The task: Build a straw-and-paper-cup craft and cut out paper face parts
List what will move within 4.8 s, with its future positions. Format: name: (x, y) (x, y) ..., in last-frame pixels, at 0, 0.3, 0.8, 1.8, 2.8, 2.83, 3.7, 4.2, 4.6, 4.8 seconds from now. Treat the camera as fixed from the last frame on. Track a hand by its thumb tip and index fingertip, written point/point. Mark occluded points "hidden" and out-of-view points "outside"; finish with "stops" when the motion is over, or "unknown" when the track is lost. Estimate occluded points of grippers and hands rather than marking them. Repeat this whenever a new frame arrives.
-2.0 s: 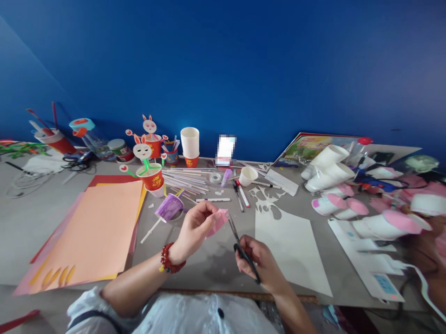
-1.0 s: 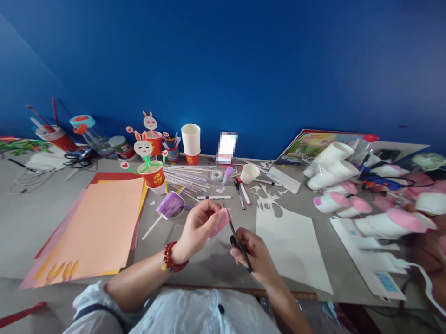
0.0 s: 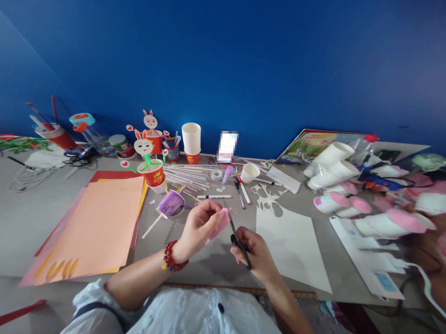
black-handled scissors: (238, 240) (238, 240) (238, 240) (241, 241) (255, 223) (255, 222) (264, 215) (257, 220) (248, 217) (233, 238)
pink paper strip: (220, 222) (220, 222) (220, 223) (219, 222) (223, 226) (224, 226) (219, 204) (209, 204) (201, 199) (198, 196)
left hand: (226, 209)/(220, 216) (226, 208)/(220, 217) (225, 210)/(220, 217) (224, 216)/(219, 220) (229, 220)/(224, 225) (229, 221)/(224, 226) (237, 249)/(237, 236) (234, 216)/(232, 217) (227, 209)/(227, 210) (221, 206)/(222, 207)
right hand: (226, 247)/(240, 247) (225, 248)/(240, 246) (227, 246)/(242, 247) (233, 255)/(250, 250) (239, 233)/(246, 230) (239, 232)/(245, 227) (244, 213)/(251, 211) (237, 214)/(244, 213) (231, 219)/(236, 218) (226, 244)/(233, 245)

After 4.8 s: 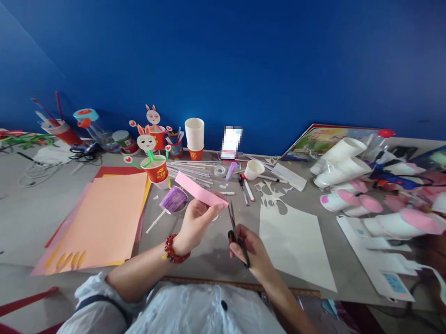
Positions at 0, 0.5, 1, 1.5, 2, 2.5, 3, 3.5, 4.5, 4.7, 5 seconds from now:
black-handled scissors: (236, 235) (234, 233) (234, 231) (235, 232) (236, 232) (241, 235) (244, 234) (247, 233) (248, 227) (250, 233) (260, 224)
pink paper strip: (201, 192) (200, 194) (199, 193) (200, 193) (201, 192) (204, 189) (207, 187) (210, 183) (217, 180) (214, 180) (213, 183)
left hand: (224, 202)/(225, 203) (225, 206)/(227, 208) (225, 207)/(228, 209) (225, 207)/(228, 209) (226, 206)/(229, 210) (228, 209)/(231, 213) (226, 211)/(230, 215) (225, 211)/(232, 214) stops
right hand: (229, 241)/(236, 242) (225, 243)/(235, 242) (222, 243)/(237, 241) (224, 239)/(237, 241) (225, 240)/(240, 241) (230, 243)/(247, 242) (234, 246)/(254, 242) (237, 247)/(257, 239) (238, 241)/(259, 234) (243, 252)/(250, 238) (255, 243)/(259, 234)

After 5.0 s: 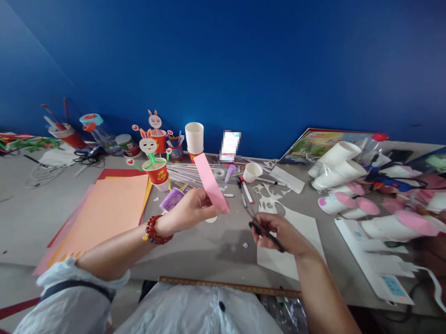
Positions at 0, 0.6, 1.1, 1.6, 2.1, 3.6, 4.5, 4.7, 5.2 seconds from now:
black-handled scissors: (257, 224) (247, 207) (256, 213) (248, 224) (236, 238) (237, 236) (241, 233) stops
pink paper strip: (211, 184) (221, 188) (232, 203) (223, 196) (222, 194) (227, 197) (229, 199) stops
left hand: (225, 208)/(228, 211) (224, 216)/(233, 216) (231, 215)/(227, 217) (224, 203)/(221, 207) (222, 203)/(218, 207) (227, 208)/(224, 212) stops
right hand: (251, 242)/(255, 234) (229, 220)/(236, 211) (234, 211)/(242, 208) (236, 235)/(239, 234) (227, 253)/(238, 249) (227, 245)/(241, 246) (232, 243)/(251, 241) (233, 242)/(253, 241) (232, 247)/(247, 242)

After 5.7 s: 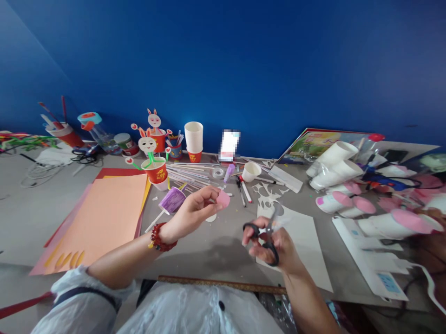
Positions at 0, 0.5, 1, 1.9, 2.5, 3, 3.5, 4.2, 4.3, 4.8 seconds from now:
black-handled scissors: (264, 236) (253, 220) (257, 213) (245, 235) (238, 236) (237, 235) (237, 233) (238, 232) stops
pink paper strip: (223, 199) (228, 206) (232, 206) (223, 201) (234, 203) (235, 207) stops
left hand: (225, 204)/(221, 208) (228, 213)/(227, 217) (230, 215)/(231, 218) (222, 205)/(216, 210) (224, 207)/(219, 211) (226, 210)/(221, 215) (228, 209)/(222, 215) (228, 210)/(222, 214) stops
right hand: (246, 248)/(249, 238) (233, 219)/(238, 211) (234, 213)/(240, 209) (234, 247)/(242, 246) (231, 249)/(239, 248) (229, 243)/(237, 244) (228, 242)/(240, 244) (229, 242)/(243, 243) (229, 243)/(244, 243) (230, 245)/(248, 242)

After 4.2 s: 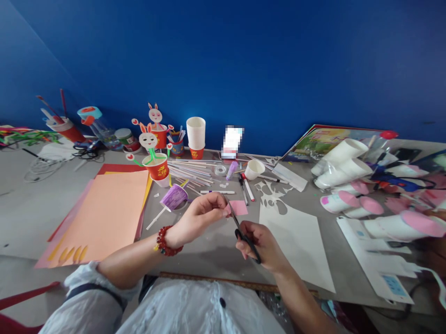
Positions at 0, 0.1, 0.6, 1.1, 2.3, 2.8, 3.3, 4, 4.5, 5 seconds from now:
black-handled scissors: (240, 232) (241, 232) (243, 231) (243, 230) (256, 214) (255, 217) (237, 231) stops
small pink paper cutout: (227, 211) (228, 211) (229, 211) (229, 210) (235, 216) (232, 216) (224, 207) (226, 210) stops
left hand: (232, 209)/(225, 214) (232, 210)/(225, 214) (233, 212)/(227, 212) (232, 210)/(227, 211) (234, 219)/(232, 219) (230, 217)/(229, 224) (225, 207)/(223, 216) (228, 209)/(223, 217) stops
right hand: (231, 242)/(245, 243) (231, 243)/(246, 242) (232, 245)/(250, 242) (231, 242)/(252, 239) (235, 218)/(243, 211) (234, 216)/(240, 212) (226, 240)/(234, 240) (224, 239)/(234, 241) (224, 240)/(236, 241) (226, 239)/(239, 242)

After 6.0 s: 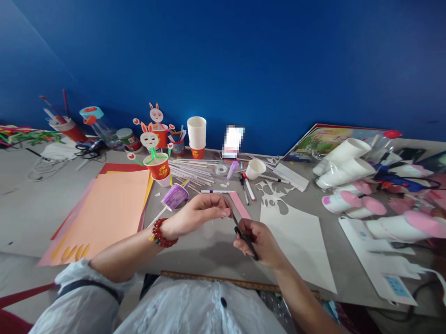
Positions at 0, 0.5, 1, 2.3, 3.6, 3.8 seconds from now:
black-handled scissors: (240, 231) (251, 218) (258, 213) (236, 230) stops
right hand: (229, 241)/(246, 239) (237, 228)/(246, 228) (236, 215)/(245, 209) (224, 244)/(237, 241) (224, 238)/(238, 240) (223, 238)/(239, 240)

